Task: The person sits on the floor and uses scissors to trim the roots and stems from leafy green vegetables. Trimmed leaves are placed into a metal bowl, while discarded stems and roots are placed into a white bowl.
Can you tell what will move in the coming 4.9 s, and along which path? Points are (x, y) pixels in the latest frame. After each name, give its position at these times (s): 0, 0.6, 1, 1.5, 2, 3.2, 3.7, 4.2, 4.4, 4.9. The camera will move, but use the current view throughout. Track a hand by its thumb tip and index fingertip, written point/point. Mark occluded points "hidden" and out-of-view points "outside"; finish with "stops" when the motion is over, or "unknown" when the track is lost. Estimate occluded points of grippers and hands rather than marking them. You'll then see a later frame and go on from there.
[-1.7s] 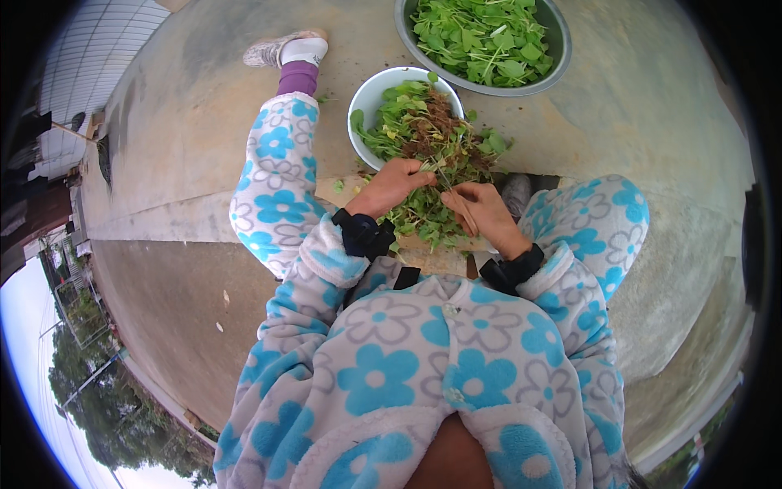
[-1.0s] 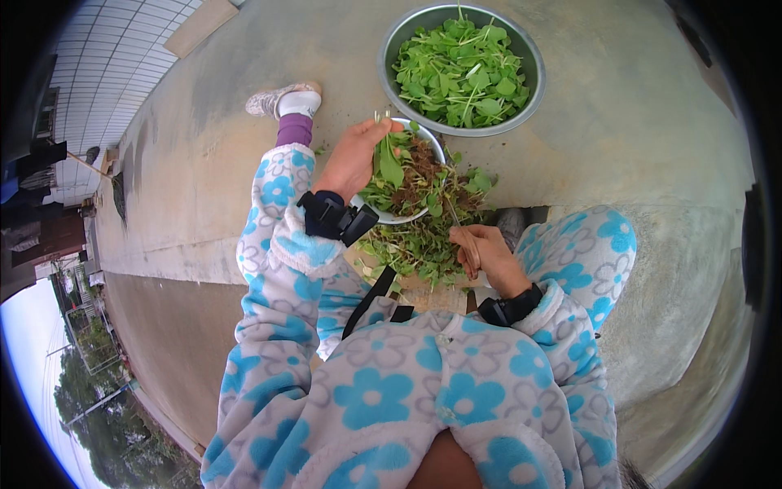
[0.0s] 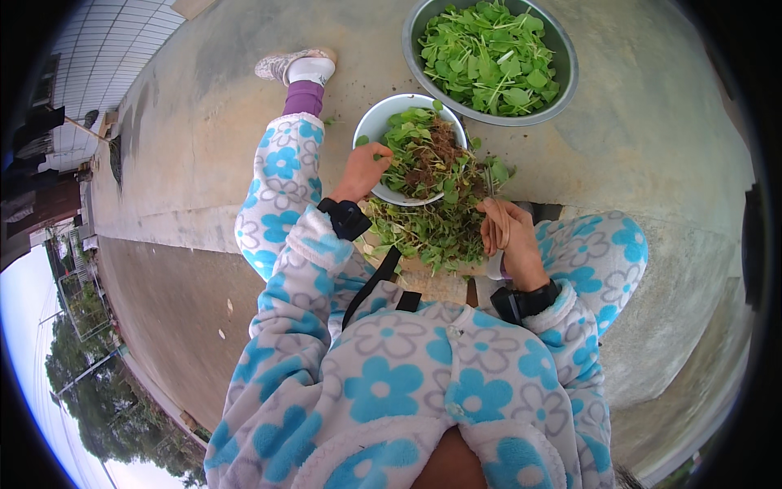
scissors with brown handles: (495, 205) (492, 205) (492, 205) (483, 206) (484, 205) (459, 220) (489, 218) (457, 208) (456, 205) (462, 211)
thin-stemmed green sprig: hidden hidden hidden (417, 177) (420, 187) (425, 192) (435, 186) (427, 181) (431, 180) (439, 189)
left hand: (391, 160)/(389, 156) (406, 126)/(408, 114) (418, 133)/(417, 123) (420, 189)/(415, 168) (420, 182)/(417, 174) (431, 196)/(426, 191) (431, 186)/(425, 185) (426, 174)/(423, 171) (429, 175)/(426, 171) (435, 183)/(431, 179)
right hand: (488, 198)/(485, 219) (487, 199)/(478, 214) (488, 200)/(476, 214) (479, 202)/(478, 225) (479, 202)/(470, 216) (447, 220)/(452, 235) (474, 219)/(477, 230) (445, 205)/(453, 221) (445, 205)/(453, 221) (449, 212)/(452, 224)

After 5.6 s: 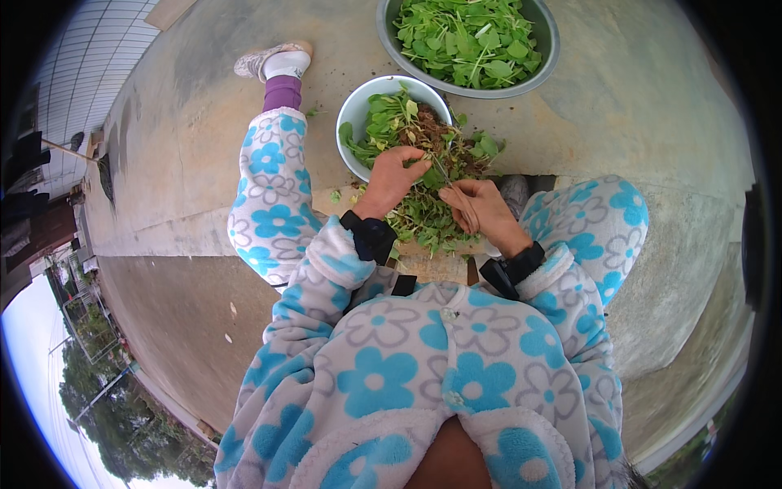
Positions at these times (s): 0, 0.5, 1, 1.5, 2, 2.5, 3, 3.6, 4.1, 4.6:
scissors with brown handles: (453, 189) (486, 187) (489, 184) (476, 183) (460, 190) (440, 194) (454, 196) (464, 175) (475, 168) (481, 173)
thin-stemmed green sprig: (428, 170) (434, 173) (432, 44) hidden hidden hidden hidden hidden hidden hidden
small green sprig: hidden hidden hidden hidden (390, 162) (397, 179) (411, 171) (440, 186) (434, 197) (395, 53)
left hand: (426, 164)/(420, 158) (435, 162)/(437, 164) (425, 38)/(431, 44) (398, 156)/(390, 162) (397, 167)/(391, 166) (411, 183)/(407, 182) (430, 175)/(428, 179) (453, 201)/(448, 196) (441, 208)/(439, 208) (402, 60)/(408, 58)
right hand: (441, 191)/(444, 206) (473, 183)/(474, 201) (479, 177)/(480, 202) (468, 177)/(468, 199) (451, 185)/(461, 210) (433, 195)/(442, 216) (444, 198)/(453, 218) (459, 195)/(464, 179) (471, 189)/(470, 181) (478, 187)/(481, 181)

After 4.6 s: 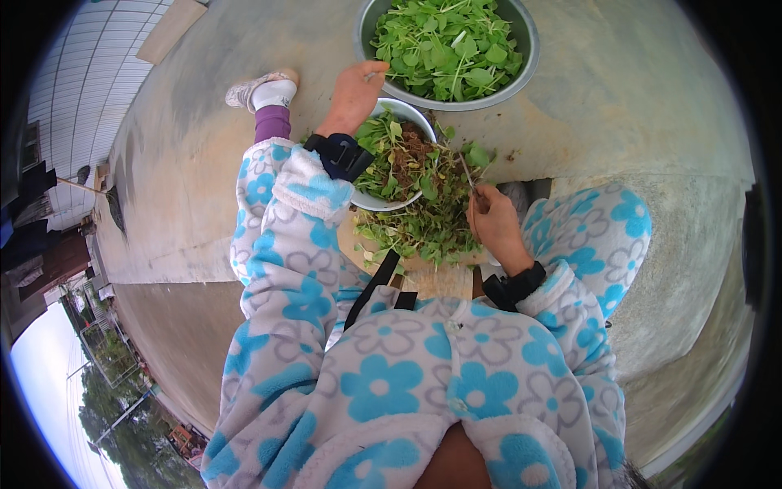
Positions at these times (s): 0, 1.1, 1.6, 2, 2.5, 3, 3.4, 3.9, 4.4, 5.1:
scissors with brown handles: (472, 186) (442, 214) (446, 221) (450, 221) (481, 201) (489, 193) (476, 166) (482, 121) (483, 122) (477, 154)
pale-stemmed green sprig: hidden (404, 198) (413, 206) (421, 208) (417, 198) hidden hidden hidden hidden hidden
left hand: (380, 81)/(387, 77) (402, 201)/(403, 199) (414, 213)/(411, 207) (427, 212)/(422, 211) (407, 180)/(421, 186) (377, 72)/(386, 73) (312, 190)/(329, 179) (286, 260)/(302, 247) (308, 236)/(320, 224) (379, 143)/(372, 135)
right hand: (470, 201)/(474, 194) (433, 215)/(433, 222) (434, 225)/(442, 227) (438, 225)/(447, 228) (470, 198)/(468, 210) (480, 183)/(474, 196) (473, 157)/(461, 168) (479, 115)/(463, 127) (477, 114)/(461, 126) (477, 147)/(460, 161)

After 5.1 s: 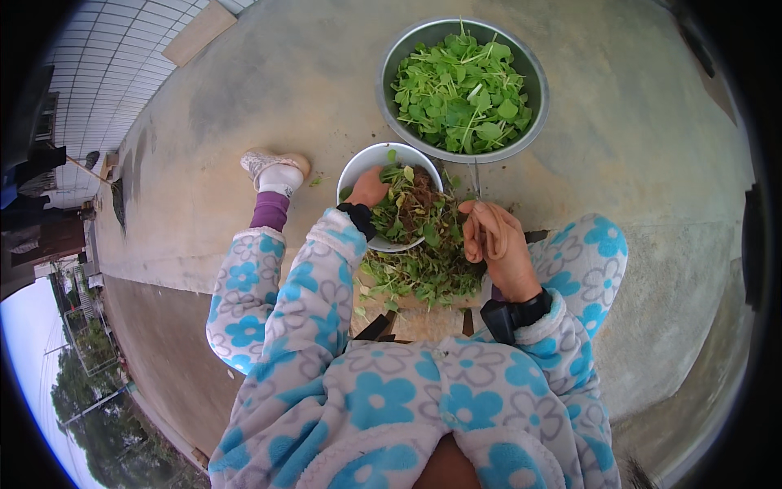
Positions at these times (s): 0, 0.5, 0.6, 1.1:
scissors with brown handles: (480, 208) (456, 219) (451, 226) (428, 257)
leafy green sprig: hidden (376, 213) (382, 220) (389, 245)
left hand: (388, 183)/(381, 174) (374, 221)/(370, 229) (381, 230)/(380, 236) (385, 244)/(394, 243)
right hand: (481, 202)/(464, 212) (455, 214)/(445, 225) (446, 223)/(440, 234) (419, 258)/(432, 270)

